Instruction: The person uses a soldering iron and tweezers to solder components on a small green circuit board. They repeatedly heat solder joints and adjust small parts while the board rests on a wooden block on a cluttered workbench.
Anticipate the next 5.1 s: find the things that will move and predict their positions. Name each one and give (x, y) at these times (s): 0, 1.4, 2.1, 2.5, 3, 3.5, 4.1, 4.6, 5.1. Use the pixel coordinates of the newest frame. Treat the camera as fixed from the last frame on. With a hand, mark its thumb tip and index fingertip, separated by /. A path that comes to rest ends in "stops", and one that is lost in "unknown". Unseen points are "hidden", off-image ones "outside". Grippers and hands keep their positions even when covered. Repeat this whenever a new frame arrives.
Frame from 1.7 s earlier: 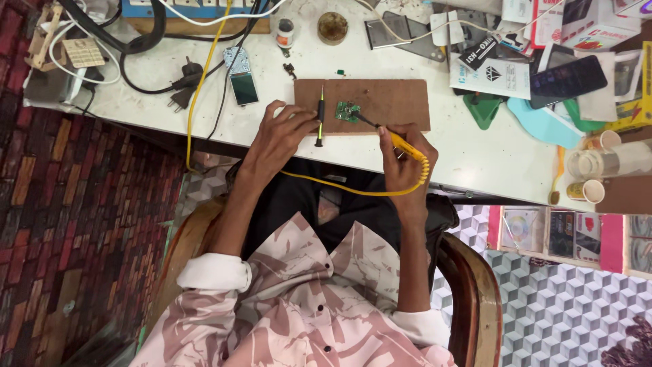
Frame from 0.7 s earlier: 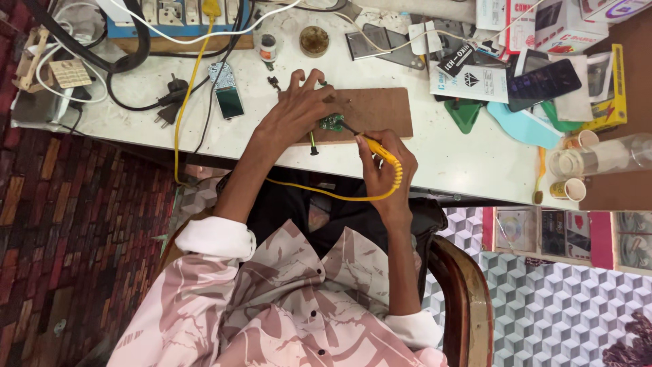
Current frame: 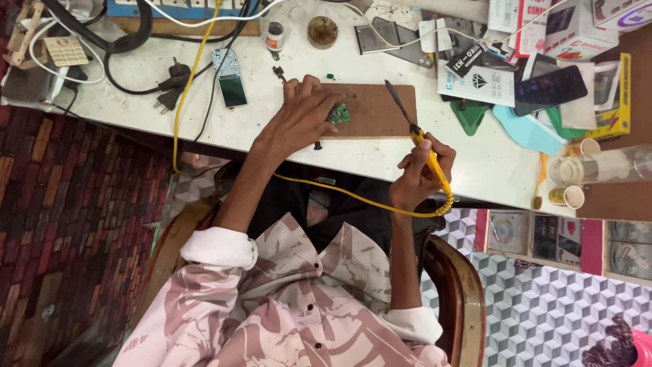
yellow soldering iron: (422, 143) (406, 139) (421, 143) (411, 148) (410, 156) (407, 150) (380, 153) (378, 151) (363, 147)
left hand: (335, 133)/(341, 98) (298, 269)/(256, 164) (267, 275)/(241, 186) (292, 247)/(275, 171) (327, 201)/(333, 154) (321, 182)/(329, 146) (377, 182)/(394, 167) (370, 174)/(384, 163) (358, 168)/(367, 158)
right hand: (428, 142)/(425, 141) (419, 136)/(407, 141) (437, 140)/(422, 143) (427, 145)/(415, 153) (430, 145)/(420, 158) (424, 141)/(412, 148) (373, 164)/(388, 152) (467, 111)/(527, 108) (495, 115)/(538, 109)

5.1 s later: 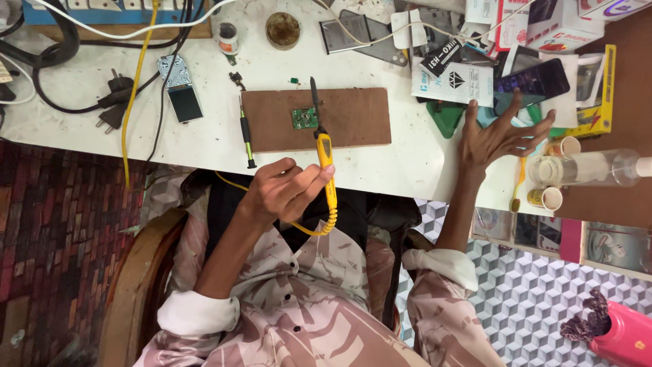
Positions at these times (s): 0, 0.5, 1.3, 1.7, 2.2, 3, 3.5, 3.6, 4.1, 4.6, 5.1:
yellow soldering iron: (325, 151) (326, 158) (358, 154) (398, 117) (388, 116) (346, 51) (343, 42) (339, 41) (347, 40) (342, 44) (333, 45)
black and green precision screwdriver: (246, 131) (246, 131) (246, 131) (234, 130) (230, 107) (253, 91) (252, 84) (256, 85) (247, 84) (258, 87) (265, 83)
left hand: (321, 173)/(328, 164) (322, 185)/(333, 174) (341, 186)/(359, 178) (235, 154)/(253, 137) (237, 107)/(242, 97) (254, 85)/(267, 78) (263, 83)/(276, 80) (270, 83)/(280, 80) (254, 76)/(267, 73) (266, 81)/(279, 80) (273, 79)/(288, 84)
right hand: (472, 99)/(517, 92) (489, 103)/(539, 95) (351, 161)/(372, 157) (408, 129)/(408, 109) (407, 125)/(395, 112) (356, 52)/(347, 37) (350, 48)/(344, 31) (347, 46)/(340, 30) (356, 43)/(347, 29) (344, 47)/(338, 33) (334, 57)/(328, 38)

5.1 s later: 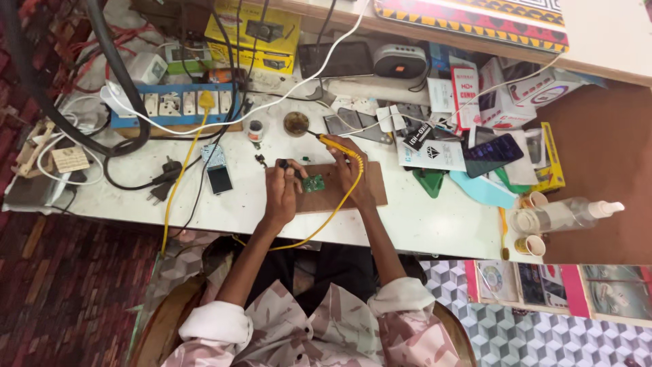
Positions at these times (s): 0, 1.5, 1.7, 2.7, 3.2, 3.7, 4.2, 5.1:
yellow soldering iron: (332, 144) (324, 156) (323, 157) (387, 228) (375, 188) (375, 187) (374, 188) (365, 188)
right hand: (333, 151)/(328, 139) (326, 160)/(317, 151) (326, 164)/(315, 154) (409, 224)/(387, 228) (397, 180)/(381, 188) (398, 180)/(381, 187) (397, 180)/(378, 187) (385, 178)/(371, 185)

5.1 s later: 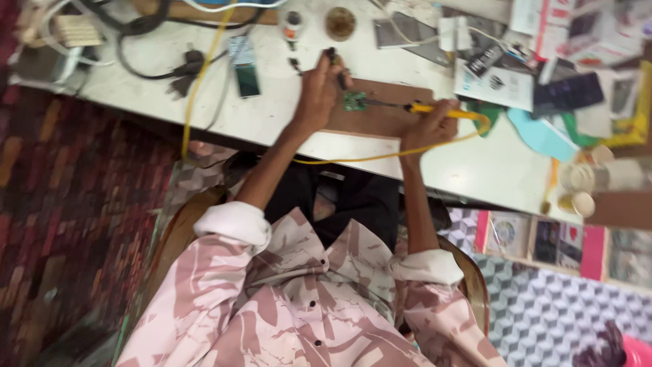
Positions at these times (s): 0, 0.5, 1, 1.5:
yellow soldering iron: (424, 108) (407, 98) (403, 78) (404, 69)
left hand: (330, 70)/(343, 61) (337, 59)/(347, 65) (342, 61)/(349, 66) (339, 67)/(346, 69)
right hand: (452, 100)/(432, 107) (412, 82)/(403, 99) (401, 64)/(401, 84) (390, 61)/(397, 71)

